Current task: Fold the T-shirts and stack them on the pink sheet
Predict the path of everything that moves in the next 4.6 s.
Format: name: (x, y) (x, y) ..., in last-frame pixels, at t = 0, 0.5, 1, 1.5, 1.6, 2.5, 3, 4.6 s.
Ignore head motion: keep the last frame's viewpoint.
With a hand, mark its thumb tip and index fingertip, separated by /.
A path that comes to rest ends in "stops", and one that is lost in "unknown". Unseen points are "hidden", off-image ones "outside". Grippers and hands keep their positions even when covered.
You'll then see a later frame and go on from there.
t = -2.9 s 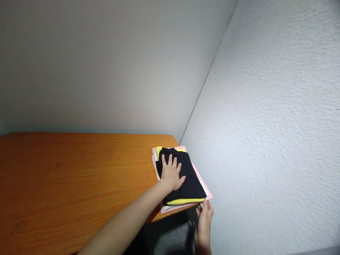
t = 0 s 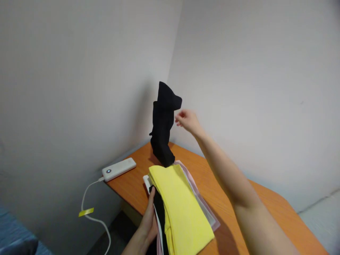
black T-shirt: (164, 124) (140, 157) (140, 157) (140, 157) (140, 157) (140, 157) (140, 157) hidden
yellow T-shirt: (180, 209) (178, 187) (153, 159) stops
black T-shirt: (160, 216) (185, 234) (178, 219) (179, 218) (176, 200) (162, 144) stops
white T-shirt: (202, 205) (206, 216) (181, 178) (200, 206) (186, 235) (170, 166) (160, 149) (160, 149)
pink T-shirt: (195, 190) (212, 217) (192, 183) (211, 219) (212, 226) (182, 220) (191, 218) hidden
left hand: (158, 192)/(167, 190) (159, 191)/(169, 190) (159, 189)/(173, 191) (153, 191)/(167, 188) (152, 191)/(166, 188) (154, 191)/(161, 187) (176, 208)/(170, 193) (214, 196)/(212, 205)
right hand: (177, 115)/(177, 120) (177, 150)/(181, 155) (173, 217)/(180, 214) (169, 207)/(177, 203) (166, 173)/(172, 174) (178, 136)/(178, 141) (178, 197)/(184, 200) unknown

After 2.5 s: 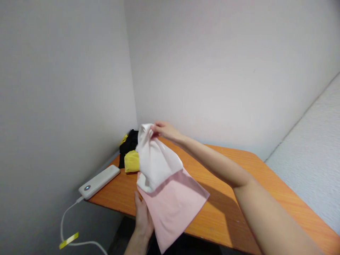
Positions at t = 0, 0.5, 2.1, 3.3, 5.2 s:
white T-shirt: (155, 160) (138, 147) stops
pink T-shirt: (175, 205) (181, 201) hidden (233, 202) hidden
left hand: (142, 191)/(150, 183) (167, 198)/(160, 186) (197, 175)/(198, 183) (208, 241)/(210, 213) outside
right hand: (151, 129)/(153, 134) (164, 188)/(172, 189) unknown

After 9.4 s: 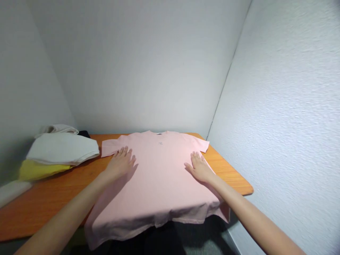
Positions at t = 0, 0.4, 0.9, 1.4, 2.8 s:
left hand: (133, 159)/(131, 151) (131, 185)/(128, 172) (130, 185)/(128, 172) (130, 187)/(127, 174) (141, 182)/(140, 171)
right hand: (185, 164)/(191, 153) (197, 176)/(201, 165) unknown

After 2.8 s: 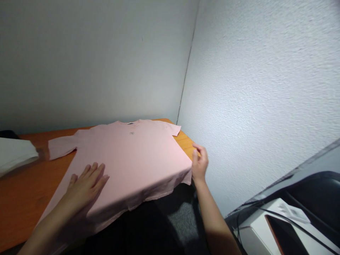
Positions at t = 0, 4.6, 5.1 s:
pink T-shirt: (130, 166) (127, 174) (127, 172)
right hand: (195, 152)/(192, 146) (113, 139)/(116, 133) (114, 136)/(117, 131)

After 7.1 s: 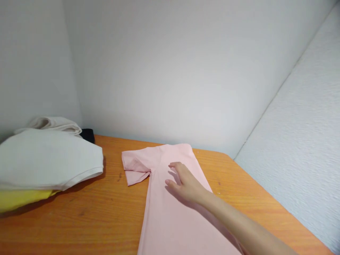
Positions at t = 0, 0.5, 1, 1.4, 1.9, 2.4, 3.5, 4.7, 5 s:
pink T-shirt: (178, 205) (175, 213) (175, 217) (176, 222) (173, 225) (180, 225) (185, 216) outside outside
right hand: (169, 182)/(169, 167) (159, 174)/(164, 160) (155, 169)/(161, 159) (154, 169)/(161, 159) (152, 175)/(161, 158) (156, 182)/(160, 167) outside outside/(235, 240) outside

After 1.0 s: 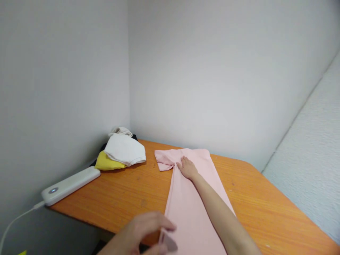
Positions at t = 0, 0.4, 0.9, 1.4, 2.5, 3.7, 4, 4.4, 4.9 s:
pink T-shirt: (191, 198) (192, 199) (189, 201) (194, 200) (199, 199) (208, 220) (208, 220) (205, 222) outside
right hand: (177, 163)/(182, 158) (177, 163)/(182, 157) (175, 167)/(182, 157) (178, 172)/(181, 163) (152, 253)/(152, 214) (240, 241)/(231, 210) outside outside outside

